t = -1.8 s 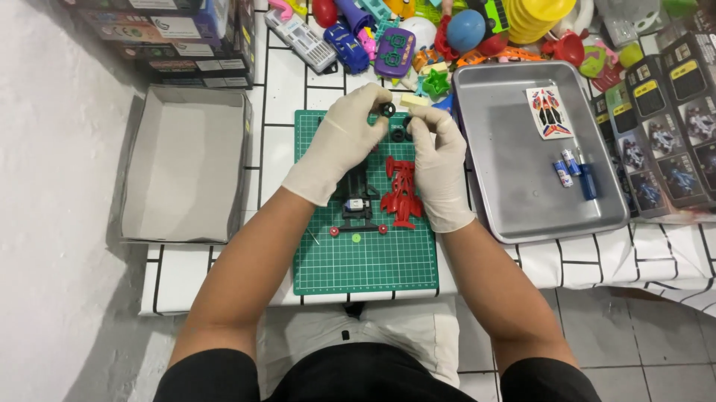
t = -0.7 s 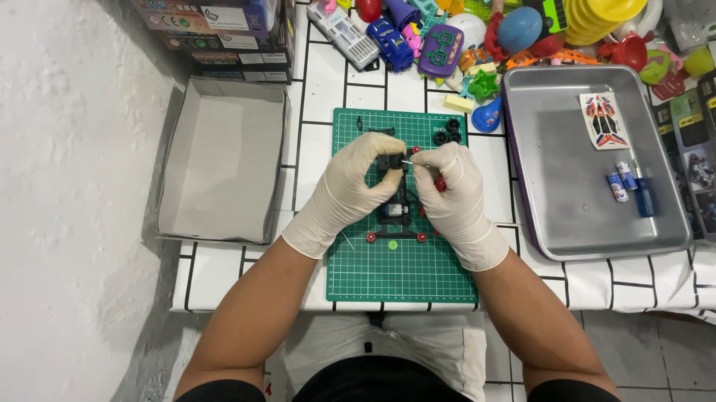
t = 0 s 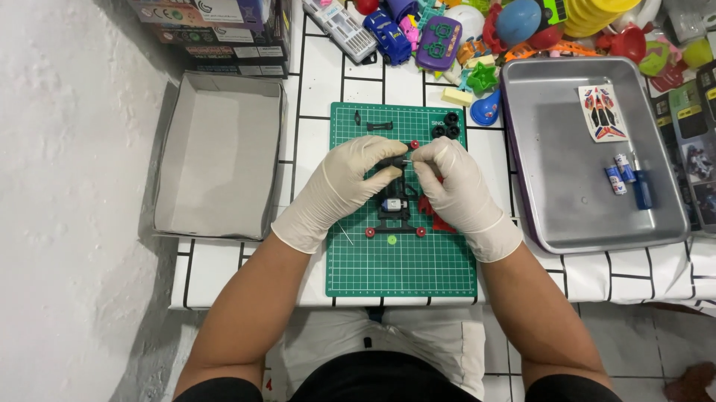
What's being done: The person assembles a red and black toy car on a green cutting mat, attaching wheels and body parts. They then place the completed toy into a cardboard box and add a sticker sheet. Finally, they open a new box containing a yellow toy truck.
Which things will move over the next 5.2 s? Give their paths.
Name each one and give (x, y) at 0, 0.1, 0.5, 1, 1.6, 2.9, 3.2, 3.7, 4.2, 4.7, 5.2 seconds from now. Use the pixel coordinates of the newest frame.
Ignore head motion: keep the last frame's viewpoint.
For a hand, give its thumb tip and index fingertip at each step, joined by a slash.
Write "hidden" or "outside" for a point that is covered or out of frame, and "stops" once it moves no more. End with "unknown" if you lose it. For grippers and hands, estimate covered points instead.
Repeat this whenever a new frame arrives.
black toy car chassis: (393, 192) (393, 192) (393, 192) (393, 192) (388, 192) (388, 238) (394, 241) stops
red toy car body: (430, 207) (430, 207) (430, 207) (430, 207) (430, 207) (437, 183) (442, 179) stops
black toy wheel: (395, 161) (395, 164) (385, 147) (402, 159) (457, 133) (469, 127) (470, 128) (445, 221) (421, 259) (418, 253) (417, 251)
thin metal axle: (409, 162) (407, 164) (409, 138) (418, 132) hidden hidden hidden hidden (407, 237) (406, 231) (406, 229)
small green gear: (392, 239) (392, 239) (392, 239) (392, 239) (392, 239) (392, 239) hidden hidden hidden (395, 187) (395, 186)
left hand: (401, 166)/(409, 149) (403, 168)/(410, 153) (399, 153)/(394, 138) (414, 164)/(404, 154) (382, 171)/(396, 165) (383, 235)/(376, 213) (389, 244)/(386, 251) (392, 246)/(388, 243) (392, 183)/(391, 184) stops
right hand: (420, 162)/(413, 161) (417, 163)/(409, 161) (422, 149)/(422, 125) (399, 167)/(398, 146) (447, 138)/(455, 118) (464, 135)/(470, 113) (466, 136)/(470, 114) (433, 233)/(438, 210) (421, 266)/(415, 252) (416, 260)/(413, 248) (416, 257)/(412, 245)

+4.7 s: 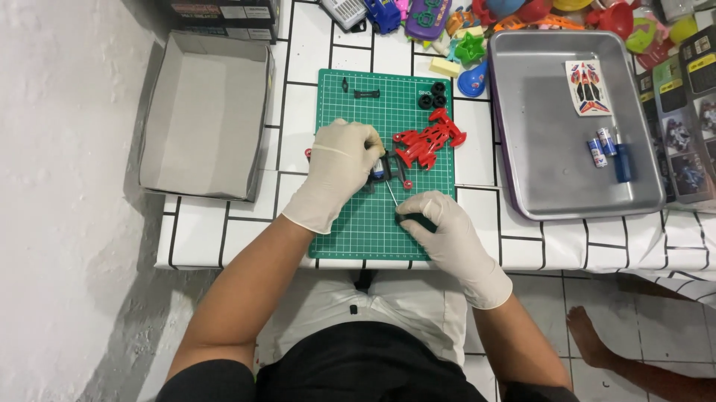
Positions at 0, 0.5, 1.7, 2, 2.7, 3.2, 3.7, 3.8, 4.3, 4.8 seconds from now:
black toy car chassis: (380, 169) (380, 169) (382, 171) (384, 172) (381, 174) (378, 181) (343, 202) (338, 200) (328, 133) (336, 101)
black toy wheel: (403, 217) (402, 214) (394, 205) (393, 204) (392, 198) (396, 194) (403, 187) (405, 179) (402, 98) (408, 92)
thin metal axle: (392, 194) (392, 192) (387, 185) (387, 183) (387, 176) (388, 174) (388, 167) (389, 161) (373, 95) (381, 95)
left hand: (376, 151)/(379, 152) (377, 150)/(381, 151) (376, 149)/(382, 154) (377, 153)/(379, 157) (374, 147)/(376, 157) (375, 151)/(376, 152) (373, 149)/(378, 142) (373, 146)/(374, 134) (357, 95)/(354, 79) (368, 99)/(360, 84)
right hand: (401, 223)/(397, 211) (401, 221)/(397, 209) (395, 206)/(392, 199) (394, 205)/(392, 199) (395, 200)/(392, 193) (397, 196)/(398, 186) (404, 189)/(405, 178) (406, 181)/(406, 167) (396, 104)/(397, 78) (403, 98)/(406, 75)

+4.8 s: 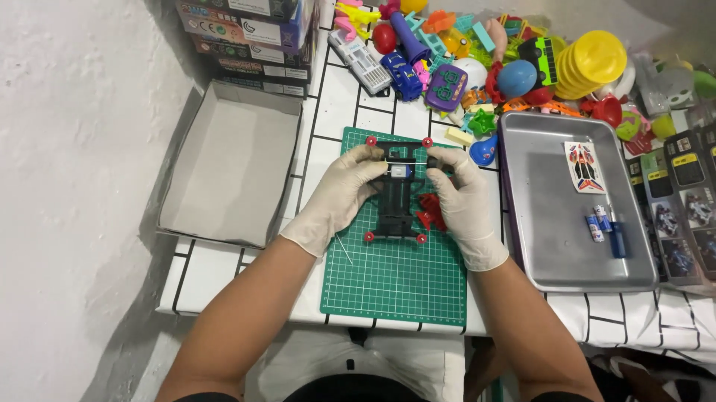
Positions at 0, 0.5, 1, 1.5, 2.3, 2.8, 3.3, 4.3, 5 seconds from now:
black toy car chassis: (397, 192) (399, 194) (394, 190) (402, 194) (413, 141) (358, 148) (355, 149) (369, 156) (379, 162)
black toy wheel: (432, 164) (434, 167) (425, 172) (430, 173) (435, 168) (382, 182) hidden hidden hidden
black toy wheel: (451, 168) (451, 168) (451, 168) (451, 168) (451, 168) (451, 168) (451, 168) (449, 166) (415, 188)
thin metal axle: (406, 163) (409, 166) (405, 168) (408, 173) (446, 147) (390, 161) (375, 179) (385, 187) (388, 195)
small green gear: hidden hidden hidden (394, 172) (449, 135) (393, 148) (385, 173) (394, 185) (399, 193)
left hand: (392, 165)/(385, 150) (395, 169)/(387, 155) (395, 169)/(389, 152) (399, 177)/(391, 158) (421, 204)/(403, 150) (367, 145)/(361, 118) (337, 136)/(377, 123) (347, 136)/(395, 138) (369, 144)/(401, 147)
right hand: (427, 169)/(431, 149) (427, 173)/(430, 155) (416, 184)/(422, 163) (423, 178)/(431, 163) (443, 172)/(434, 161) (389, 220)/(379, 190) (452, 184)/(456, 166) (450, 175)/(451, 154) (419, 192)/(418, 176)

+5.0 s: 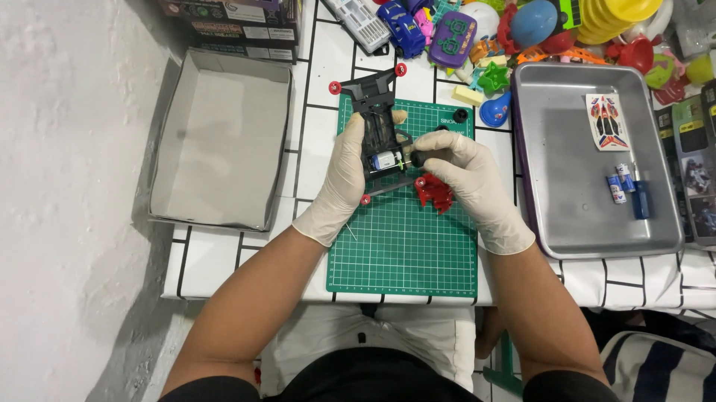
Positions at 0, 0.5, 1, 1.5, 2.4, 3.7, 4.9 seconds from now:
black toy car chassis: (378, 132) (379, 133) (382, 134) (383, 135) (391, 141) (399, 164) (396, 183)
black toy wheel: hidden hidden hidden hidden (373, 176) (381, 192) hidden
black toy wheel: (420, 159) (418, 160) (414, 162) (413, 164) (419, 169) (419, 190) (416, 207)
small green gear: (402, 165) (401, 166) (399, 167) (401, 168) (409, 172) (411, 191) (408, 205)
left hand: (366, 112)/(402, 113) (363, 115)/(402, 113) (372, 118)/(401, 116) (379, 121)/(403, 117) (397, 119)/(414, 132) (409, 157)/(393, 139) (389, 170)/(380, 146)
right hand: (423, 162)/(422, 145) (420, 165)/(419, 147) (413, 165)/(412, 149) (413, 168)/(411, 152) (428, 154)/(426, 143) (451, 172)/(445, 160) (454, 160)/(446, 149)

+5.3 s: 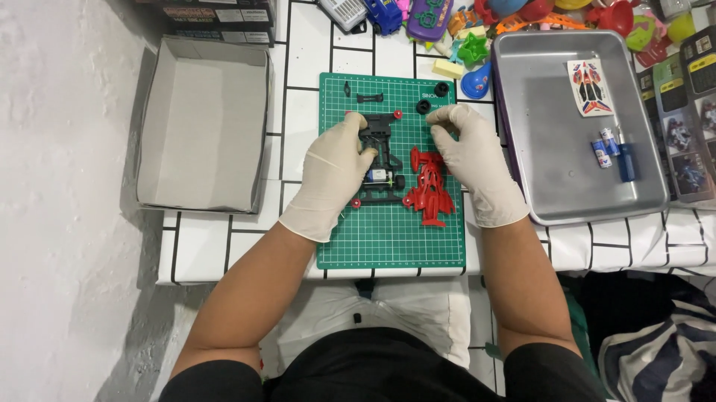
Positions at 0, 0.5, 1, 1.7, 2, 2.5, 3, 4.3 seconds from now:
black toy wheel: (423, 106) (423, 106) (423, 106) (426, 110) (420, 105) (408, 114) (407, 115) (444, 118)
thin metal axle: (336, 208) (336, 208) (351, 177) (374, 129) (385, 107) (388, 112) (387, 114) (417, 122)
left hand: (371, 154)/(363, 129) (330, 178)/(309, 180) (321, 189)/(315, 196) (375, 93)/(383, 92) (382, 107)/(390, 99) (388, 112)/(393, 111) (388, 114)/(391, 112) (367, 140)/(366, 89)
right hand: (434, 131)/(428, 119) (436, 129)/(427, 121) (432, 122)/(429, 101) (425, 118)/(426, 98) (419, 117)/(416, 91) (405, 123)/(405, 97) (405, 122)/(403, 99) (443, 126)/(432, 108)

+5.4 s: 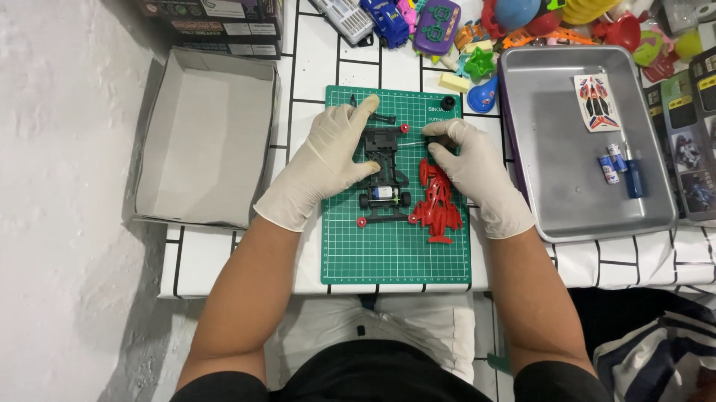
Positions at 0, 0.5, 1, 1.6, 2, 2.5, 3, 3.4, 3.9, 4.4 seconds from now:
black toy car chassis: (384, 174) (386, 170) (385, 171) (386, 170) (385, 170) (385, 169) (397, 152) (502, 95) (476, 105) (420, 132)
black toy wheel: (364, 201) (364, 198) (364, 197) (364, 197) (363, 196) (361, 197) (370, 184) (455, 104) (434, 128) (391, 165)
black toy wheel: (405, 199) (406, 198) (405, 197) (405, 197) (405, 196) (403, 197) (411, 181) (481, 134) (463, 144) (431, 168)
black toy wheel: (434, 142) (424, 139) (417, 141) (418, 140) (417, 139) (413, 140) (424, 125) (544, 84) (512, 91) (450, 106)
black toy wheel: (447, 103) (447, 103) (447, 103) (447, 103) (447, 103) (447, 103) (447, 103) (440, 98) (430, 90) (382, 102)
left hand: (375, 167)/(373, 102) (379, 165)/(378, 87) (379, 165)/(379, 85) (381, 164)/(381, 86) (380, 163)/(383, 87) (380, 162)/(384, 85) (405, 153)/(407, 74) (432, 113)/(441, 84) (435, 109)/(435, 89) (377, 104)/(389, 82)
right hand: (432, 147)/(424, 130) (422, 149)/(420, 128) (412, 148)/(416, 128) (413, 144)/(415, 126) (413, 143)/(417, 128) (408, 146)/(416, 137) (409, 134)/(426, 128) (532, 85)/(540, 93) (499, 94)/(510, 101) (432, 113)/(448, 115)

